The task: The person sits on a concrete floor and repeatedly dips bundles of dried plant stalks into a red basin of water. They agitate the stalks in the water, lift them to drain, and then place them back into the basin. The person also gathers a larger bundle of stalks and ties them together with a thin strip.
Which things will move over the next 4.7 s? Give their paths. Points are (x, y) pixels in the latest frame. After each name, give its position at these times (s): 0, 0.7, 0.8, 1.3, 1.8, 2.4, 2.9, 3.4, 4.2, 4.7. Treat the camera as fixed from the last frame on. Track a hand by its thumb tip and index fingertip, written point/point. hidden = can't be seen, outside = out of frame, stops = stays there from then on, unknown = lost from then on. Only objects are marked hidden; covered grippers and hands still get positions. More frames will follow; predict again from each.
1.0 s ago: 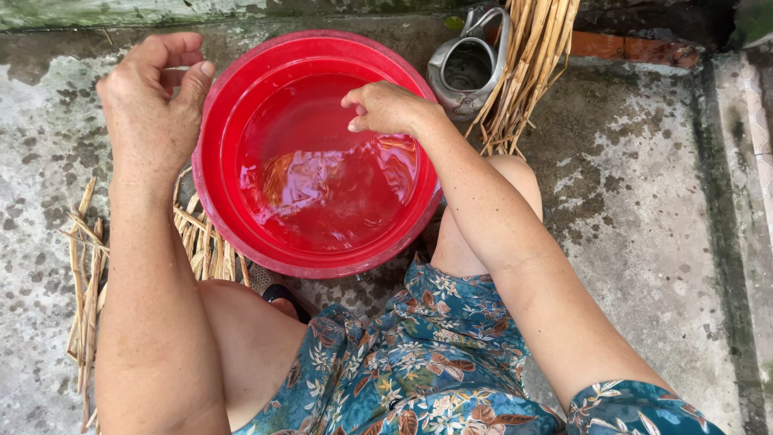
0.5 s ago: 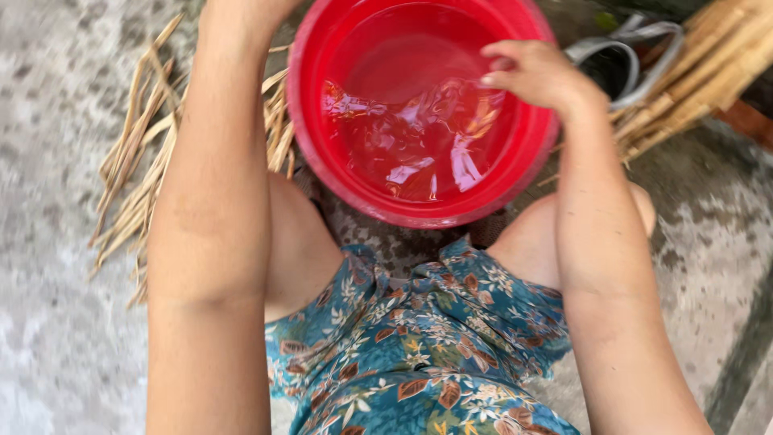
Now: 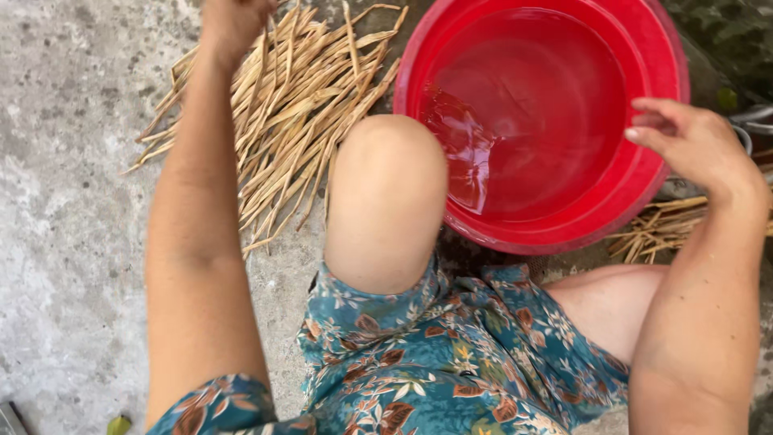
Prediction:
handful of dried plant stalks: hidden hidden hidden (293, 74) outside (558, 50) (540, 82) (564, 62) (507, 58) (494, 35)
right hand: (633, 135)/(639, 103) (626, 160)/(631, 136) (623, 159)/(629, 136) (630, 150)/(636, 126) (652, 150)/(658, 121) (662, 172)/(681, 140) (668, 194)/(690, 163) (614, 161)/(617, 154) (610, 158)/(620, 165) (595, 176)/(603, 159)

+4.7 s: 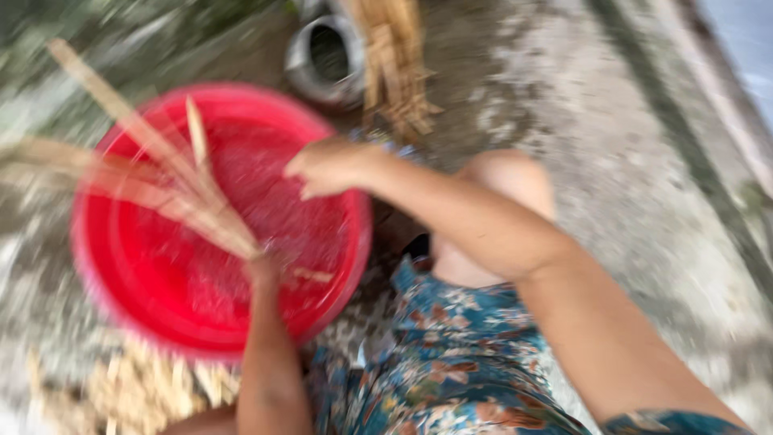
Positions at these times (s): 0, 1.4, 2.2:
handful of dried plant stalks: (181, 197) (242, 201) (262, 197)
left hand: (262, 236)/(260, 239) (271, 244)/(283, 244) (307, 267)/(315, 259)
right hand: (306, 202)/(295, 184) (258, 224)/(274, 218) (226, 188)/(224, 194)

